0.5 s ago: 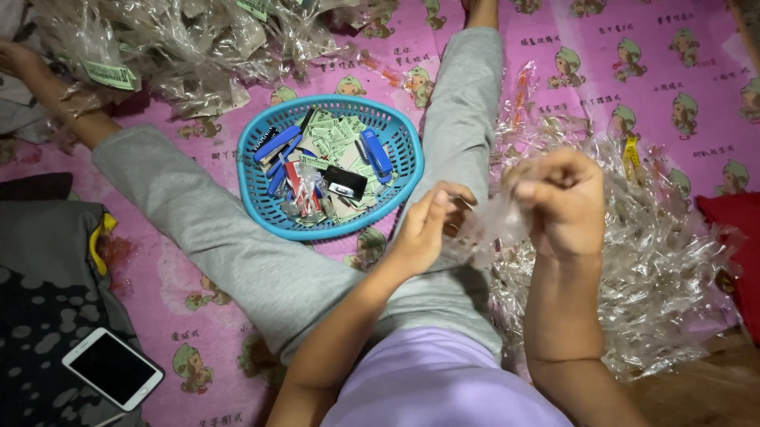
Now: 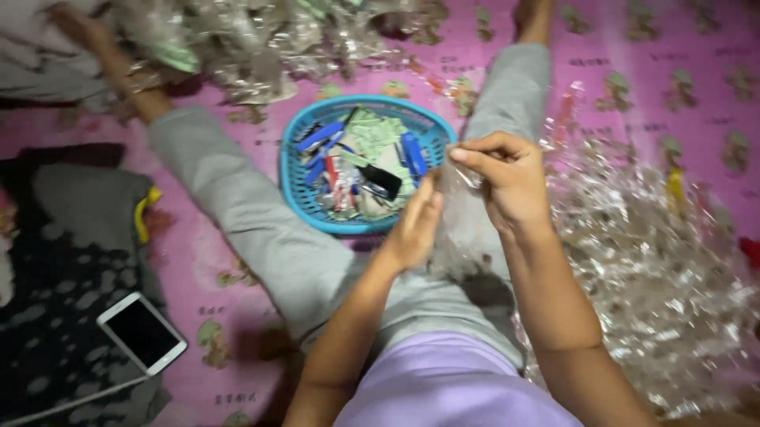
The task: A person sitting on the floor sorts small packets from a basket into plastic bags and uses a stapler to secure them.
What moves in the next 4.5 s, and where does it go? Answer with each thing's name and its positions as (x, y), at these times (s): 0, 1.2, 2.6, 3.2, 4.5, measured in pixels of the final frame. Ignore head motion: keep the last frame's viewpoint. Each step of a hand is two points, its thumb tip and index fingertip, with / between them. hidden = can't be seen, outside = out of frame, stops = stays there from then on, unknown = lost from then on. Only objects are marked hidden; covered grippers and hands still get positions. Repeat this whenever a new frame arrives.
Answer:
small clear plastic bag: (461, 219) (300, 227) (348, 191) (354, 192) (391, 196)
green printed paper label: hidden (329, 164) (344, 133) (342, 152) (384, 164)
blue stapler: (413, 154) (413, 154) hidden (403, 140) (402, 138)
left hand: (434, 197)/(439, 173) (262, 175)/(278, 181) (342, 155)/(342, 164) (354, 155)/(352, 161) (390, 190)/(388, 184)
right hand: (451, 157)/(462, 146) (339, 167)/(331, 148) (345, 139)/(368, 118) (396, 151)/(417, 145) (414, 100)/(402, 126)

